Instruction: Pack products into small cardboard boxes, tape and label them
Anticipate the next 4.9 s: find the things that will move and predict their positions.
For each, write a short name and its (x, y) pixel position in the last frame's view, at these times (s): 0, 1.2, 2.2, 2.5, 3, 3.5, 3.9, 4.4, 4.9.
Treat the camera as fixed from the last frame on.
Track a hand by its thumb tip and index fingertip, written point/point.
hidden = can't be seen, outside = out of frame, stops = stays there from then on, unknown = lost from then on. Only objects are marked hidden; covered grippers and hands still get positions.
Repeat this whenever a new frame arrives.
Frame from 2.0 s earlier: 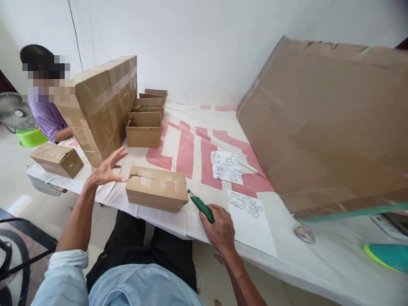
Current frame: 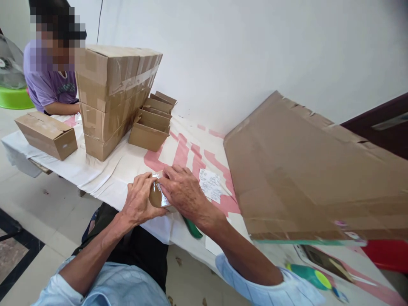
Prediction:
small cardboard box: (159, 193) (160, 195) (162, 196) (162, 197) (169, 187) (172, 182) stops
small white sticker: (157, 176) hidden hidden hidden (249, 175) hidden hidden hidden hidden
left hand: (167, 214)/(159, 180) (169, 215)/(162, 179) (169, 214)/(162, 179) (167, 215)/(161, 179) (153, 204)/(150, 175) (144, 187)/(140, 162) (146, 187)/(142, 161) (143, 188)/(141, 162) (143, 188)/(141, 162)
right hand: (163, 182)/(161, 184) (164, 183)/(160, 184) (163, 184)/(163, 187) (159, 185)/(161, 190) (252, 172)/(251, 176) (248, 219)/(248, 223) (242, 225)/(239, 225) (238, 223)/(236, 223) (237, 224)/(235, 224)

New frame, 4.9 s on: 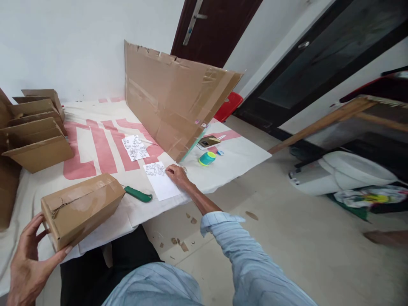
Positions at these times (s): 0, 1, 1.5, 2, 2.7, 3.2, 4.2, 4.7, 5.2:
small cardboard box: (83, 209) (88, 219) (83, 225) (80, 231) (81, 230) (79, 237) (78, 222) (72, 214) (79, 220)
green utility knife: (137, 194) (137, 194) (137, 194) (137, 194) (115, 197) (67, 228) (130, 191) (136, 205) (136, 205)
left hand: (67, 241)/(44, 216) (94, 248)/(66, 222) (80, 260)/(57, 234) (64, 268)/(40, 247) (66, 269)/(46, 238) (68, 270)/(48, 240) (60, 259)/(36, 222) (55, 249)/(28, 211) (56, 266)/(33, 219)
right hand: (168, 173)/(167, 174) (140, 179)/(139, 178) (102, 198)/(102, 201) (113, 204)/(113, 203) (116, 202)/(114, 200) (69, 227)/(72, 228) (133, 191)/(131, 189) unknown

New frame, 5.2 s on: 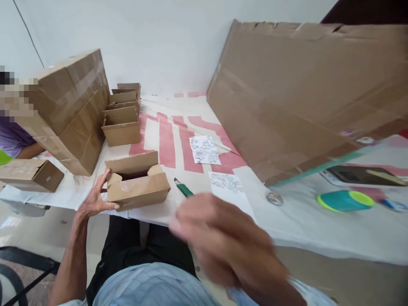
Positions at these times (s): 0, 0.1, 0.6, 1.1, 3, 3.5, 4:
small cardboard box: (137, 184) (134, 183) (136, 187) (137, 189) (142, 191) (143, 195) (136, 197)
purple tissue pack: hidden hidden (139, 187) (139, 187) (144, 189) (145, 185) (132, 163)
left hand: (118, 204)/(109, 169) (114, 201)/(109, 170) (113, 193)/(110, 170) (122, 206)/(109, 169) (126, 207)/(113, 170) (126, 209)/(114, 170) (120, 172)/(115, 147)
right hand: (179, 231)/(163, 229) (167, 191)/(152, 188) (149, 207)/(151, 210) (146, 191)/(150, 192) (157, 184)/(157, 184) (152, 170)/(154, 176) (136, 137)/(139, 144)

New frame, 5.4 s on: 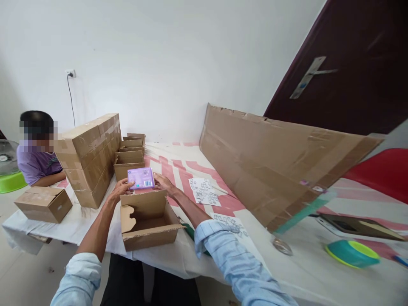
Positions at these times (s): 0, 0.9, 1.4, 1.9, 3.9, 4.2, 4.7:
small cardboard box: (149, 224) (149, 224) (152, 213) (147, 207) (138, 169) stops
green utility knife: (189, 230) (189, 230) (189, 230) (189, 230) (190, 226) (192, 224) (195, 224)
purple tissue pack: (141, 178) (140, 156) (130, 178) (136, 176) hidden hidden hidden
left hand: (136, 182)/(136, 181) (135, 166)/(132, 151) (130, 184)/(125, 177) (133, 179)/(128, 176) (140, 183)/(137, 182) (139, 193)/(135, 188) (142, 214)/(140, 208)
right hand: (151, 173)/(147, 173) (157, 165)/(155, 150) (160, 203)/(159, 190) (163, 195)/(166, 197) (196, 235)/(191, 226) (196, 233)/(191, 224) (198, 232)/(197, 224)

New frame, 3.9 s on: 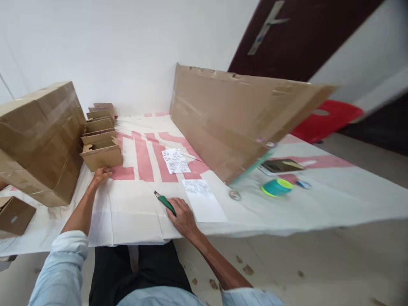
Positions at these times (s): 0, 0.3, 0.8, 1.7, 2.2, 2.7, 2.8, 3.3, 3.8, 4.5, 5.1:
small cardboard box: (15, 217) (15, 217) (15, 217) (15, 217) (15, 217) (15, 217) (15, 217) (15, 217) (15, 217) (15, 217) (102, 213)
green utility knife: (165, 202) (167, 199) (169, 199) (174, 202) (174, 202) (176, 213) stops
left hand: (112, 170)/(110, 169) (113, 181)/(109, 176) (118, 203)/(116, 196) (117, 210)/(115, 204) (117, 209)/(115, 204) (118, 225)/(117, 215) (115, 226)/(115, 217) (66, 234)/(66, 231) outside (60, 243)/(60, 239) (98, 231)/(92, 219)
right hand: (170, 208)/(165, 201) (171, 206)/(166, 199) (172, 205)/(171, 198) (186, 195)/(183, 189) (193, 195)/(187, 190) (178, 218)/(179, 213) (178, 219)/(180, 214) (179, 220)/(181, 215) (179, 221)/(182, 216) (179, 217)/(181, 213) (179, 217)/(181, 212)

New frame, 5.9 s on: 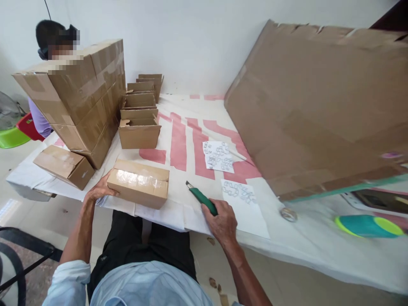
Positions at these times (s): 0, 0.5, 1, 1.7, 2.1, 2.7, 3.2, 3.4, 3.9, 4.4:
small cardboard box: (138, 183) (138, 177) (158, 188) (160, 185) (162, 184) (165, 188) (168, 188) (168, 188) (169, 188) (165, 182)
green utility knife: (202, 198) (201, 197) (202, 200) (202, 206) (202, 211) stops
left hand: (118, 192)/(120, 173) (122, 186)/(121, 170) (136, 209)/(129, 172) (145, 208)/(134, 174) (153, 209)/(144, 170) (162, 206)/(154, 166) (163, 206)/(157, 166) (163, 206)/(157, 166) (163, 206)/(157, 165) (157, 205)/(150, 166)
right hand: (204, 204)/(207, 201) (204, 204)/(206, 200) (201, 201)/(201, 194) (194, 193)/(192, 186) (179, 176)/(173, 174) (156, 170)/(157, 177) (158, 171)/(154, 177) (158, 171)/(154, 177) (158, 171)/(153, 175) (185, 156)/(187, 162)

